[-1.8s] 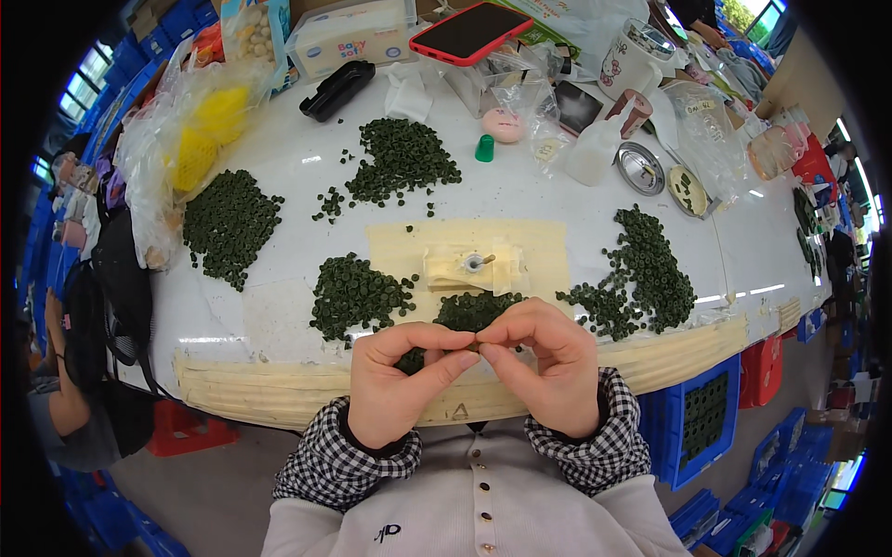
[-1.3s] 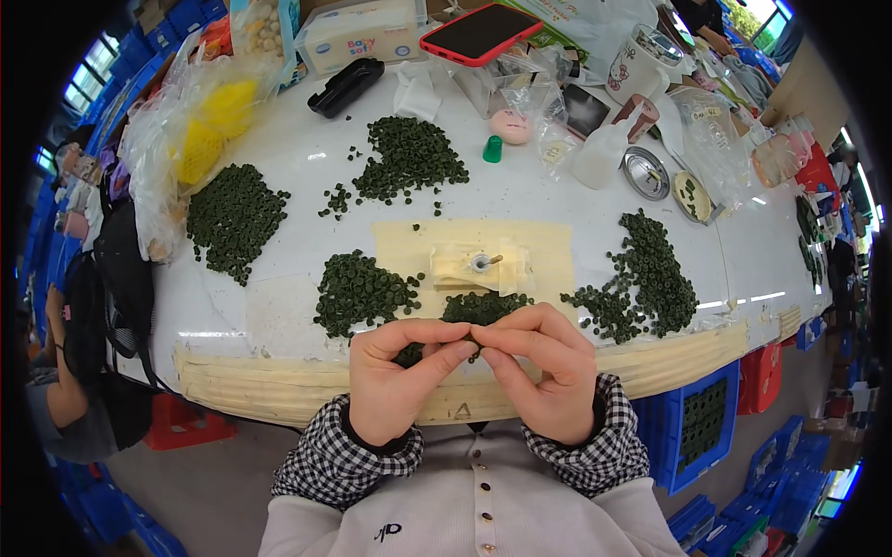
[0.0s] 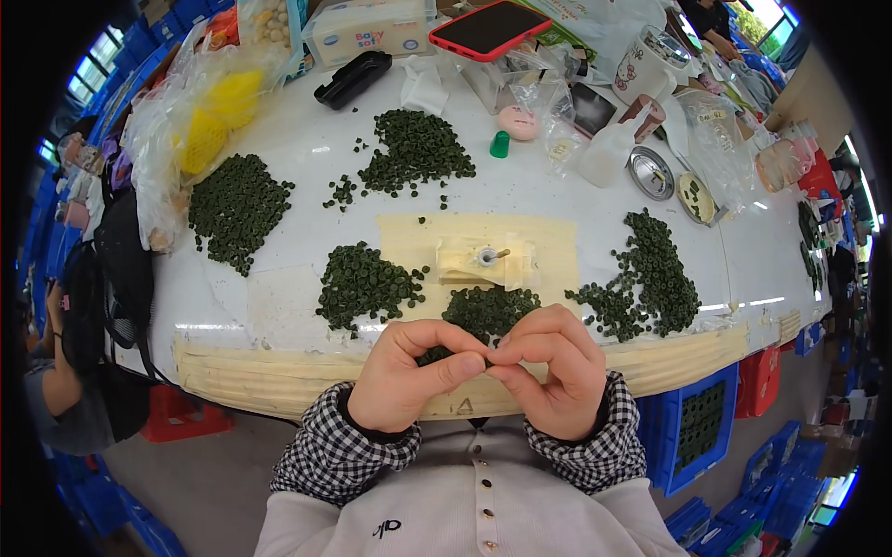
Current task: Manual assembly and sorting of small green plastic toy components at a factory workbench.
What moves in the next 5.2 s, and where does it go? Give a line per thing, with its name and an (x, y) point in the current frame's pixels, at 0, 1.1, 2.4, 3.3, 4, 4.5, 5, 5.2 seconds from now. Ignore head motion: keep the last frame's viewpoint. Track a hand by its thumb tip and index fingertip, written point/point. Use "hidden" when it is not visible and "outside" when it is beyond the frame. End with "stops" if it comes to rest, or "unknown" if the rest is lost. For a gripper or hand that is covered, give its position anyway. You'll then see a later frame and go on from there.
handful of small green plastic parts: (432, 356) (425, 363) (390, 370) (417, 382) (420, 365) (423, 353) stops
small green plastic part: hidden hidden hidden hidden (468, 335) (477, 341) stops
left hand: (474, 361)/(486, 356) (475, 360)/(479, 355) (386, 318)/(420, 325) (444, 344)/(460, 334) (449, 338)/(469, 324) (464, 352)/(474, 326) (476, 362)/(478, 342) (467, 360)/(466, 341)
right hand: (490, 368)/(501, 351) (500, 362)/(496, 346) (518, 333)/(522, 324) (528, 336)/(524, 322) (521, 344)/(520, 330) (505, 352)/(508, 337) (499, 349)/(508, 339) (498, 349)/(503, 338)

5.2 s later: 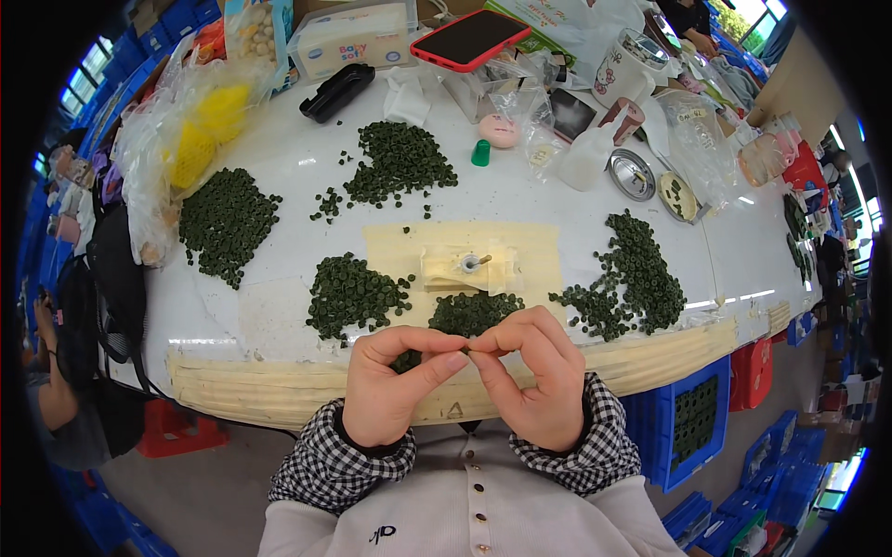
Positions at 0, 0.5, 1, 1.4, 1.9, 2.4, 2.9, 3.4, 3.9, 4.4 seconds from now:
small green plastic part: (466, 350) (463, 345) (463, 348) (478, 368) (477, 366) (476, 362) (475, 361) (471, 362) hidden hidden
left hand: (454, 365)/(453, 346) (451, 357)/(449, 339) (450, 363)/(451, 343) (467, 371)/(471, 363) (464, 367)/(473, 361) (463, 364)/(469, 358) (462, 365)/(468, 356) (460, 366)/(466, 357) (333, 318)/(346, 314) (304, 321)/(322, 310)
right hand: (484, 353)/(488, 342) (477, 355)/(473, 337) (481, 362)/(477, 346) (491, 368)/(489, 353) (488, 370)/(490, 353) (488, 370)/(493, 357) (489, 366)/(491, 355) (485, 366)/(489, 356) (508, 345)/(511, 337) (472, 345)/(482, 337)

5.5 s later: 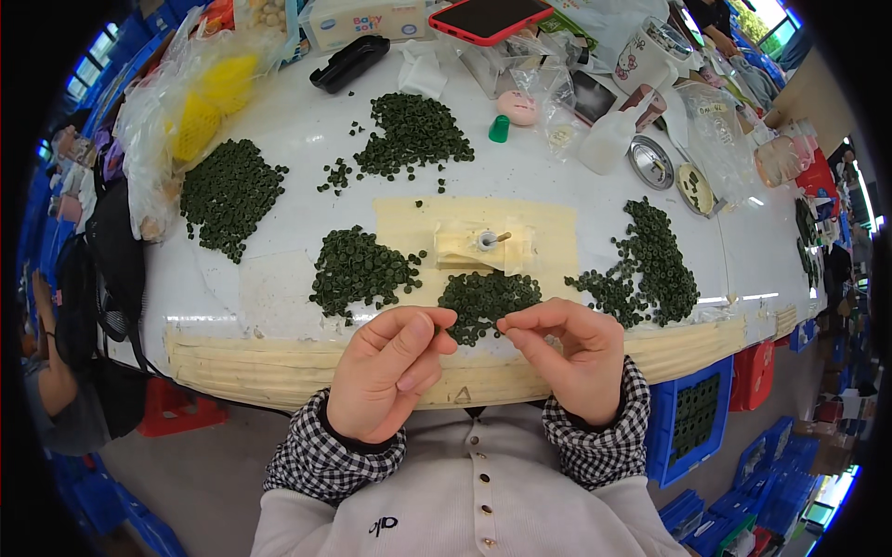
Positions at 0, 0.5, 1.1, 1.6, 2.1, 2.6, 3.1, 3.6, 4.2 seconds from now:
handful of small green plastic parts: hidden hidden (426, 346) (431, 352) (436, 357) (427, 359) (425, 367) stops
small green plastic part: hidden hidden (472, 337) (474, 342) (489, 358) (488, 355) (487, 356) (484, 352) (482, 361)
left hand: (416, 327)/(441, 311) (441, 328)/(465, 319) (455, 339)/(477, 324) (454, 336)/(479, 333) (469, 350)/(485, 352) (473, 360)/(481, 356) (474, 361)/(482, 356) (471, 356)/(480, 352) (468, 364)/(473, 357)
right hand: (515, 336)/(514, 321) (511, 343)/(516, 333) (505, 345)/(506, 330) (494, 352)/(492, 336) (497, 362)/(503, 350) (496, 360)/(502, 344) (493, 363)/(504, 347) (499, 356)/(500, 345) (495, 364)/(497, 350)

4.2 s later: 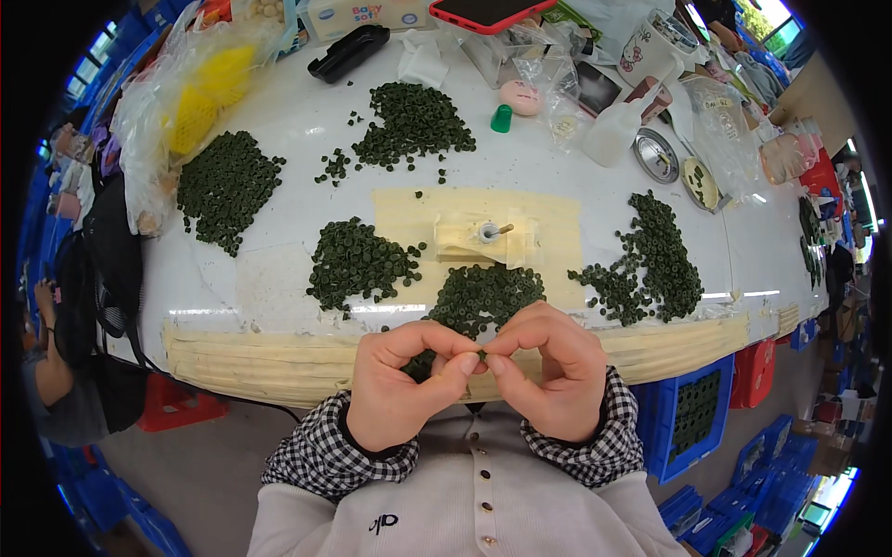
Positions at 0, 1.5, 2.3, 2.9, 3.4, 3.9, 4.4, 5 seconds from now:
handful of small green plastic parts: (418, 366) (371, 367) (398, 354) (417, 344) (413, 351) (402, 349) (423, 362) (414, 361)
small green plastic part: hidden hidden hidden (466, 336) (475, 339) (469, 337) (483, 381) (479, 361)
left hand: (468, 360)/(473, 352) (374, 308)/(411, 303) (422, 327)/(449, 315) (450, 343)/(465, 318) (469, 353)/(468, 328) (464, 350)/(460, 326) (474, 384)/(473, 372) (469, 365)/(476, 357)
right hand: (496, 360)/(499, 346) (546, 321)/(554, 314) (528, 316)/(536, 311) (500, 337)/(505, 332) (495, 337)/(500, 332) (495, 351)/(489, 337) (494, 383)/(495, 366) (494, 365)/(496, 351)

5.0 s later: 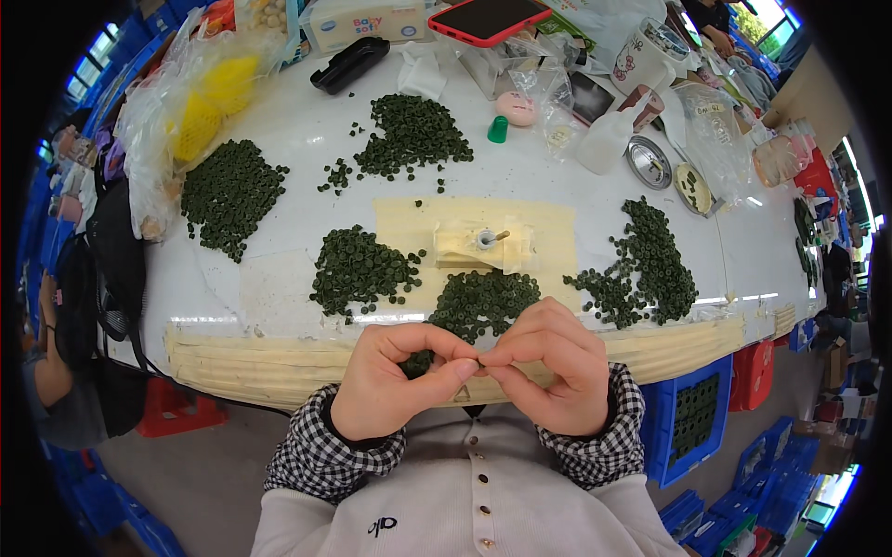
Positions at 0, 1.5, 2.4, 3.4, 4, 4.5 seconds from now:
handful of small green plastic parts: (415, 363) (365, 330) (423, 359) (423, 336) (426, 336) (428, 342)
left hand: (468, 367)/(475, 360) (351, 288)/(378, 281) (428, 308)/(457, 325) (445, 334)/(463, 308) (449, 333)/(468, 315) (466, 347)/(475, 322)
right hand: (493, 367)/(495, 353) (509, 314)/(508, 309) (522, 315)/(520, 303) (524, 326)/(528, 300) (526, 337)/(524, 321) (518, 344)/(517, 331)

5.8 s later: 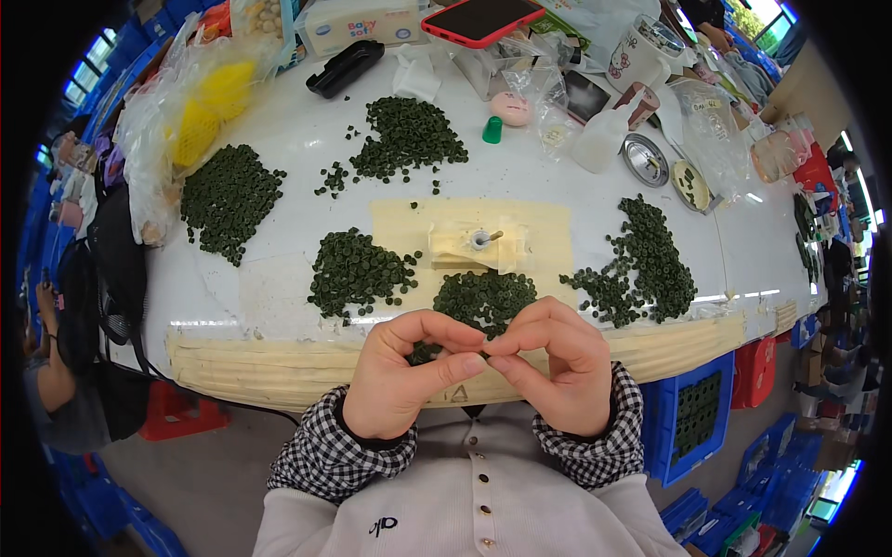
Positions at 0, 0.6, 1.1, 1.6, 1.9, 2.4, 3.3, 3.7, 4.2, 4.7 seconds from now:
handful of small green plastic parts: (422, 352) (424, 366) (426, 364) (418, 367) (420, 365) (412, 360) (317, 351) (346, 337) hidden hidden
small green plastic part: (484, 354) (488, 362) (490, 378) (488, 369) (486, 360) (475, 350) hidden hidden hidden hidden
left hand: (476, 363)/(475, 344) (476, 370)/(485, 357) (478, 383)/(480, 370) (473, 372)/(480, 365) (473, 364)/(480, 357) (462, 354)/(468, 344) (313, 297)/(326, 268) (331, 293)/(356, 288) (440, 310)/(469, 304) (450, 323)/(473, 307)
right hand: (501, 360)/(496, 343) (499, 366)/(506, 350) (494, 383)/(504, 367) (497, 376)/(507, 359) (500, 364)/(503, 354) (492, 358)/(494, 344) (495, 352)/(502, 339) (506, 346)/(510, 335) (527, 332)/(523, 315) (519, 344)/(519, 326)

